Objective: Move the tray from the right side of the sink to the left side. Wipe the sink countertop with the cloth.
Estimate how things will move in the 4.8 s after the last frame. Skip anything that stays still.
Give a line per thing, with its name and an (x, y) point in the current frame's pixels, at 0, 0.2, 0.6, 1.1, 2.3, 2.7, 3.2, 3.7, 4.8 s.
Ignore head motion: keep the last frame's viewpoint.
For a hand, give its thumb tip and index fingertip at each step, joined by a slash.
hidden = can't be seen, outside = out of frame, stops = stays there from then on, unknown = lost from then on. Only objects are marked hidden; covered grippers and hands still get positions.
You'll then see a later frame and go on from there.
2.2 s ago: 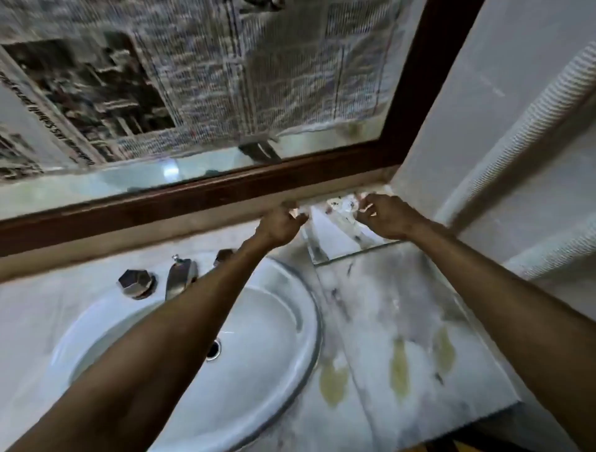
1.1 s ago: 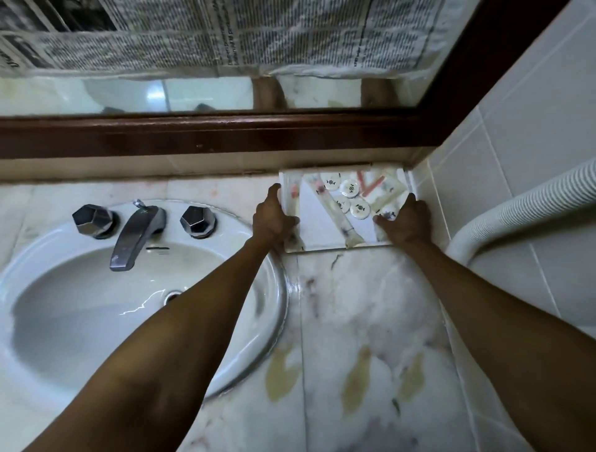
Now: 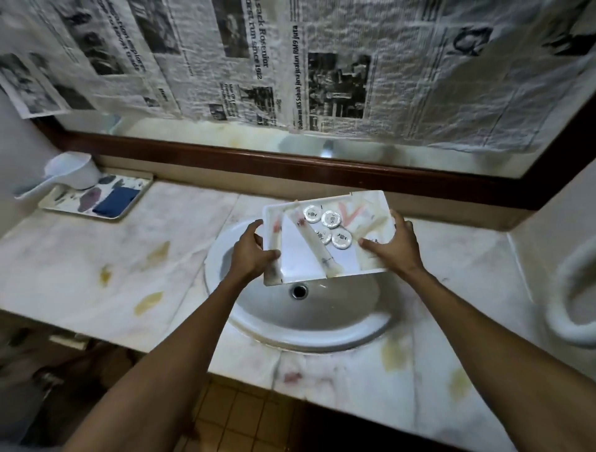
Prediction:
white tray of toiletries: (328, 238) (276, 242) (180, 244) (99, 253) (43, 269) (40, 259) (35, 256) (27, 250) (27, 250)
blue cloth: (116, 201) (116, 201) (116, 201) (116, 201) (116, 201) (116, 201) (116, 201) (116, 201) (147, 178)
left hand: (278, 253)/(263, 222) (218, 269)/(200, 235) (104, 283)/(76, 257) (23, 284)/outside outside outside outside (67, 200)/(70, 197) (141, 167)/(144, 159)
right hand: (360, 243)/(390, 212) (302, 249)/(332, 214) (191, 245)/(216, 206) (98, 236)/(120, 205) (33, 261)/(51, 220) (42, 247)/(45, 211) (48, 237)/(52, 211) (118, 195)/(123, 189) (180, 201)/(198, 197)

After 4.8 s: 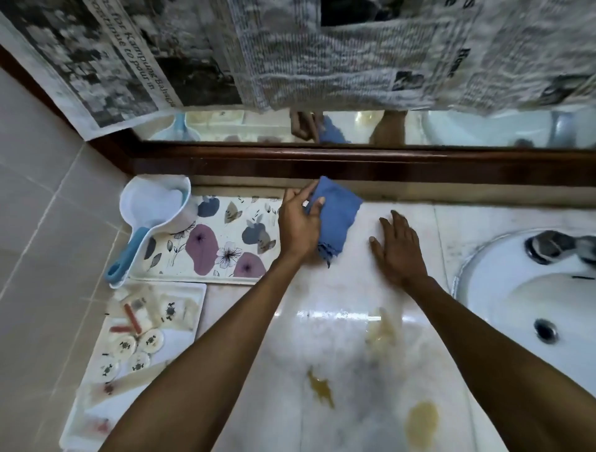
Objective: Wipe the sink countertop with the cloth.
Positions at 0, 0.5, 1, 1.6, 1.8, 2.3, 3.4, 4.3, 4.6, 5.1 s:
blue cloth: (332, 216) (344, 239) (371, 233) (394, 255) (366, 243) (400, 260) (388, 330) (376, 284) (402, 333) (414, 341)
left hand: (320, 198)/(315, 181) (358, 244)/(353, 219) (390, 236)/(386, 213) (416, 263)/(412, 237) (388, 249)/(383, 224) (419, 267)/(424, 245) (408, 332)/(413, 307) (401, 288)/(394, 262) (423, 347)/(429, 319) (441, 357)/(442, 324)
right hand: (375, 239)/(385, 223) (399, 245)/(410, 224) (408, 244)/(412, 226) (466, 247)/(469, 240) (474, 251)/(474, 241) (489, 247)/(480, 242) (478, 264)/(481, 252) (487, 281)/(486, 262) stops

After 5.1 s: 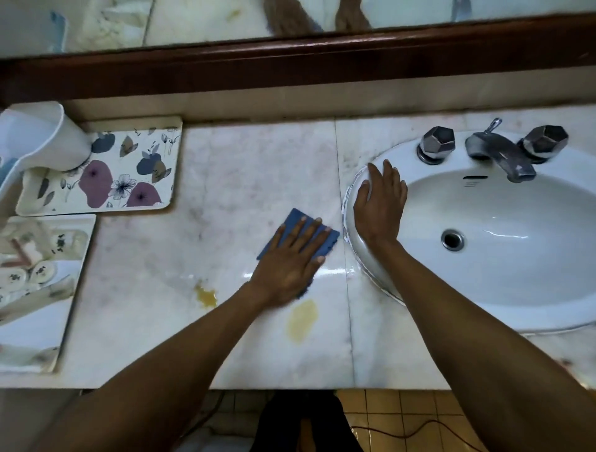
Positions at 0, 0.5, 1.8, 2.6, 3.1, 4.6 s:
blue cloth: (298, 247) (259, 245) (189, 320) (138, 313) (113, 313) (147, 287)
left hand: (319, 257)/(324, 228) (280, 249)/(275, 221) (208, 326)/(212, 294) (155, 302)/(141, 281) (131, 304)/(120, 281) (171, 285)/(160, 260)
right hand: (371, 183)/(374, 167) (356, 185)/(370, 172) (240, 228)/(258, 203) (240, 230)/(257, 204) (209, 256)/(214, 229) (209, 262)/(213, 234)

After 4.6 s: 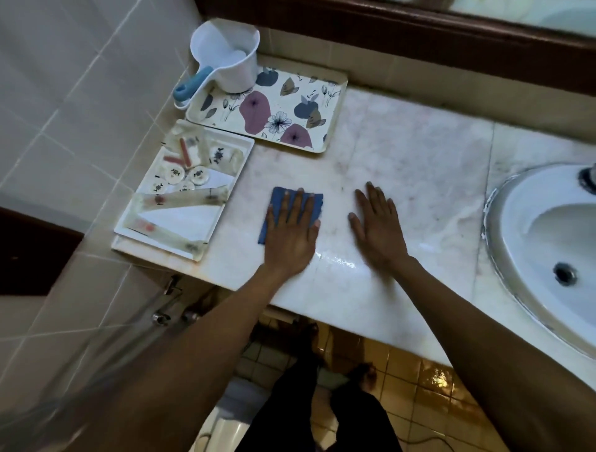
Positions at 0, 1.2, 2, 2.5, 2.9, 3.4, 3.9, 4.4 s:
blue cloth: (291, 218) (377, 270) (430, 281) (452, 295) (508, 332) outside outside outside
left hand: (314, 223)/(307, 198) (404, 273)/(391, 244) (460, 281)/(440, 253) (467, 309)/(475, 279) (541, 340)/(524, 303) outside outside outside
right hand: (353, 215)/(360, 191) (585, 320)/(578, 322) outside/(587, 327) outside/(583, 323) outside outside outside outside

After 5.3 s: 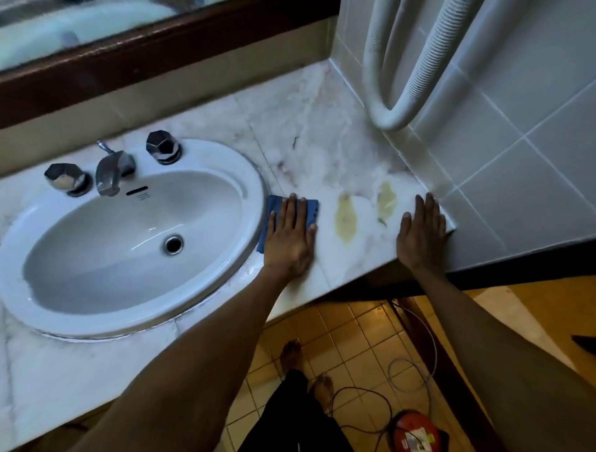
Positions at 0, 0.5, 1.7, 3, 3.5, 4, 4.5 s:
blue cloth: (288, 225) (304, 198) (342, 185) (399, 213) (318, 205) (268, 143) (221, 117)
left hand: (310, 225)/(298, 200) (324, 190)/(315, 173) (361, 177)/(361, 165) (425, 225)/(430, 205) (341, 202)/(333, 181) (287, 134)/(275, 120) (240, 109)/(228, 96)
right hand: (410, 215)/(421, 199) (411, 214)/(423, 199) (420, 236)/(426, 213) (449, 227)/(444, 213) (377, 193)/(377, 179) (335, 155)/(337, 141) (319, 125)/(326, 107)

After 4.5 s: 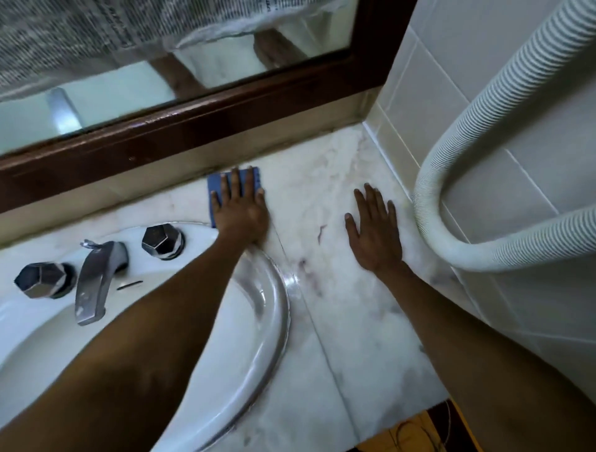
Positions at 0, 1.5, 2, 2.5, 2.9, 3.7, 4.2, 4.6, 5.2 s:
blue cloth: (235, 196) (339, 149) (340, 140) (282, 196) (319, 295) outside outside outside outside
left hand: (257, 190)/(243, 169) (354, 167)/(370, 154) (361, 152)/(370, 134) (309, 198)/(305, 174) (348, 301)/(340, 270) outside outside outside outside
right hand: (351, 216)/(361, 192) (355, 213)/(364, 193) (355, 214)/(364, 193) (358, 219)/(364, 199) (377, 293)/(379, 266) (245, 419)/(236, 401) outside outside outside

